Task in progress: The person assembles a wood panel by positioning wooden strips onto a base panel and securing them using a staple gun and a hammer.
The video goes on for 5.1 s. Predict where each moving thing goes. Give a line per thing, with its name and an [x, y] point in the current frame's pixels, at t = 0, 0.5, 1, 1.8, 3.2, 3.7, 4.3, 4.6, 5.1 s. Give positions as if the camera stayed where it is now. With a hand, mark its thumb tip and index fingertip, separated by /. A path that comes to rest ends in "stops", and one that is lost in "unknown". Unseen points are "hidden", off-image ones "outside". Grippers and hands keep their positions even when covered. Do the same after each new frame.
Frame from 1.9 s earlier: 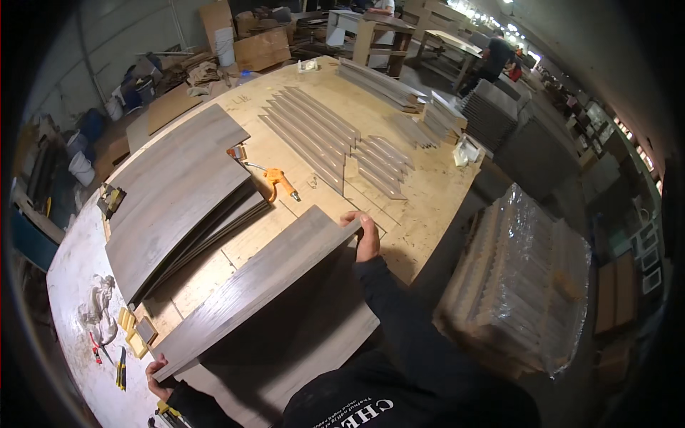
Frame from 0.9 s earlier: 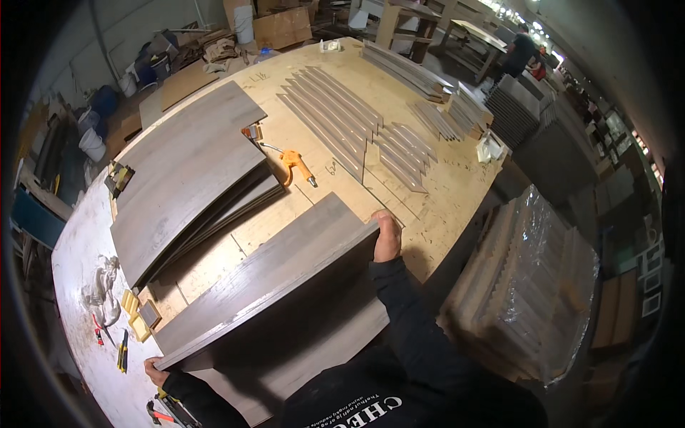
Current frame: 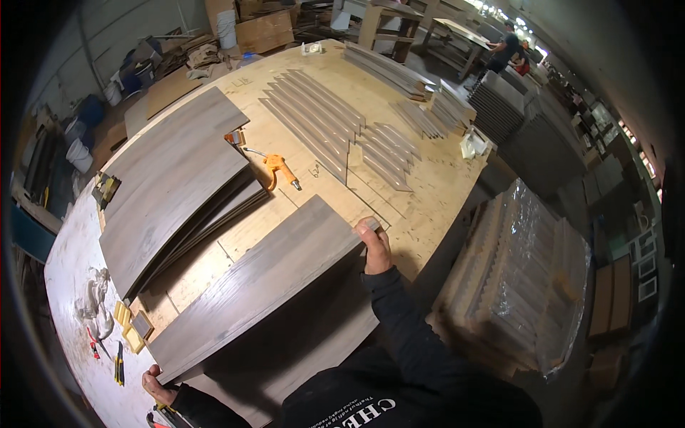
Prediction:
gray wood-grain framed door panel: [272, 319] [280, 325] [269, 319] [265, 322] [248, 358] [252, 354] [279, 338] [292, 330] [290, 324]
left hand: [145, 374]/[152, 368] [129, 390]/[139, 386] [137, 376]/[145, 372] [204, 362]/[188, 353] [247, 388]/[228, 370] [252, 384]/[227, 374] [308, 347]/[308, 335] [289, 360]/[292, 345] [285, 351]/[286, 341]
right hand: [364, 228]/[358, 229] [372, 225]/[371, 221] [360, 231]/[356, 228] [344, 239]/[345, 238] [271, 359]/[279, 340] [300, 354]/[299, 325] [362, 319]/[351, 305] [369, 315]/[360, 302] [362, 297]/[363, 298]

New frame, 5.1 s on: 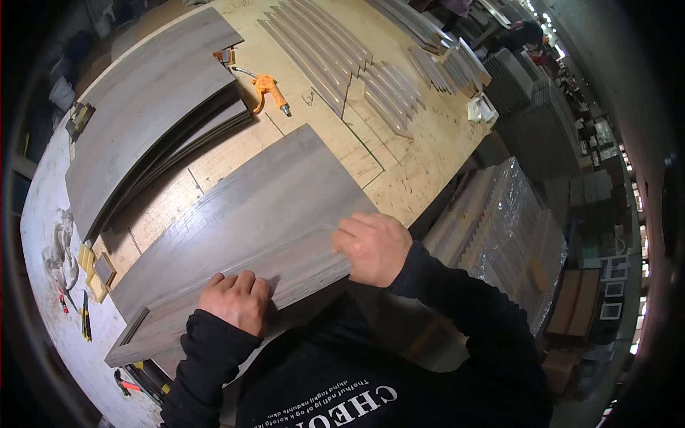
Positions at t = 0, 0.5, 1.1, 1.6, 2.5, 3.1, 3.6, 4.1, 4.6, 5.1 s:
gray wood-grain framed door panel: [262, 273] [267, 263] [248, 270] [238, 259] [242, 256] [263, 253] [263, 251] [255, 252] [229, 250] [235, 266]
yellow and black pneumatic staple gun: [150, 379] [150, 379] [150, 379] [150, 379] [128, 329] [300, 243] [306, 247] [307, 252] [143, 339] hidden
left hand: [255, 305]/[256, 294] [245, 297]/[244, 274] [258, 258]/[303, 230] [241, 299]/[232, 285] [142, 345]/[130, 324] [305, 265]/[295, 253] [309, 269]/[298, 259] [304, 273]/[289, 256] [161, 349]/[145, 344] [85, 325]/[94, 303]
right hand: [350, 247]/[352, 248] [365, 244]/[361, 222] [354, 223]/[367, 209] [376, 209]/[373, 188] [344, 200]/[336, 202] [345, 219]/[339, 219] [344, 218]/[340, 217] [344, 217]/[342, 213] [365, 183]/[356, 174] [367, 184]/[360, 164]

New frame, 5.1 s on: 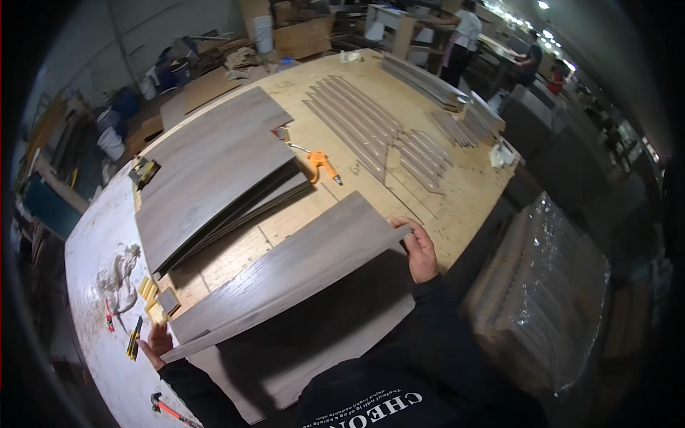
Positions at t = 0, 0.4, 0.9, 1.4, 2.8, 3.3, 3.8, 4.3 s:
gray wood-grain framed door panel: [302, 302] [302, 294] [287, 293] [289, 280] [315, 277] [307, 282] [326, 314] [323, 315]
left hand: [137, 341]/[151, 326] [136, 347]/[155, 338] [135, 344]/[152, 337] [134, 324]/[143, 315] [245, 283]/[231, 274] [242, 292]/[227, 283] [237, 317]/[223, 310] [242, 366]/[234, 364]
right hand: [407, 232]/[401, 218] [381, 253]/[386, 228] [365, 267]/[365, 250] [375, 226]/[388, 199] [399, 231]/[407, 224] [392, 243]/[400, 236] [428, 257]/[420, 257] [412, 282]/[432, 270]

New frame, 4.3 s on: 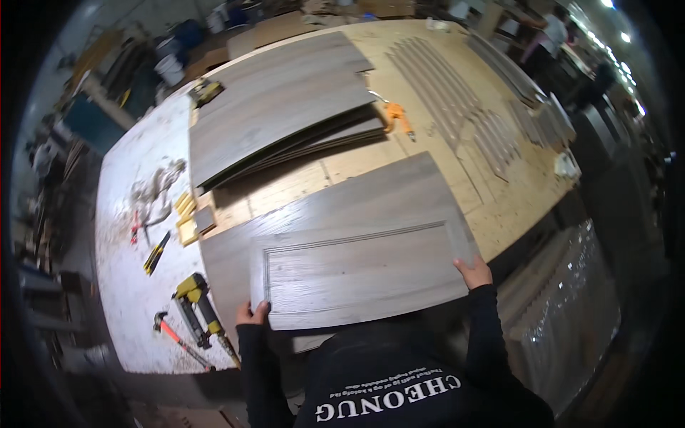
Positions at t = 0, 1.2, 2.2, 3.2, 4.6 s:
gray wood-grain framed door panel: [362, 270] [336, 267] [370, 249] [344, 240] [375, 240]
left hand: [262, 303]/[254, 300] [215, 290]/[211, 276] [191, 279]/[189, 270] [259, 283]/[249, 280] [183, 255]/[186, 250]
right hand: [457, 261]/[477, 256] [493, 196]/[486, 185] [475, 203]/[475, 195] [452, 215]/[458, 204] [481, 226]/[480, 207]

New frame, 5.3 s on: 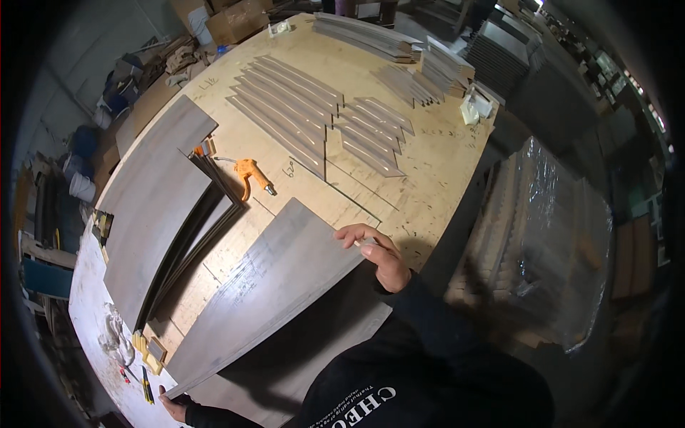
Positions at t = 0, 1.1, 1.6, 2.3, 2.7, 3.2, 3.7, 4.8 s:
gray wood-grain framed door panel: [273, 319] [292, 323] [303, 333] [305, 331] [296, 317] [284, 312] [288, 325] [288, 328]
left hand: [155, 394]/[156, 385] [177, 380]/[157, 367] [326, 359]/[304, 339] [320, 358]/[298, 344] [303, 333]/[279, 318] [324, 280]/[309, 270] [335, 304]/[324, 291] [337, 316]/[322, 298]
right hand: [365, 251]/[348, 243] [370, 273]/[351, 266] [380, 320]/[364, 291] [378, 318]/[363, 289] [360, 264]/[346, 257] [344, 253]/[343, 250] [351, 284]/[343, 276] [346, 302]/[346, 282]

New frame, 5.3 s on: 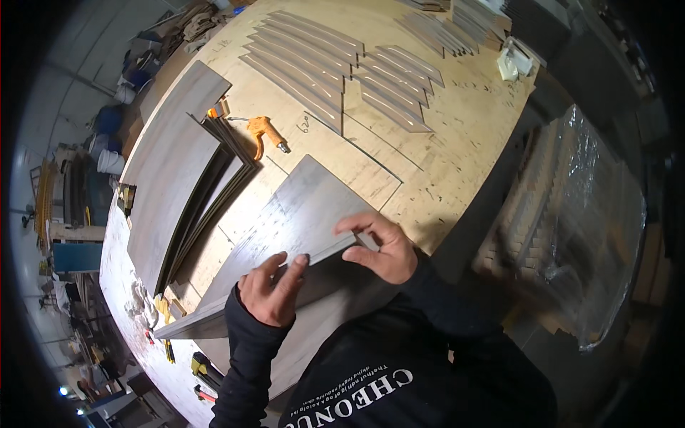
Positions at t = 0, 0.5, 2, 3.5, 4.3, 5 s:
gray wood-grain framed door panel: [265, 300] [274, 331] [286, 324] [325, 366] [197, 420] [177, 381]
left hand: [295, 281]/[302, 258] [307, 312]/[309, 307] [240, 384]/[233, 378] [347, 374]/[361, 358] [220, 418]/[217, 411] [193, 392]/[193, 401]
right hand: [346, 256]/[345, 230] [345, 277]/[339, 253] [336, 242]/[339, 218] [418, 401]/[410, 375] outside [230, 348]/[222, 341]

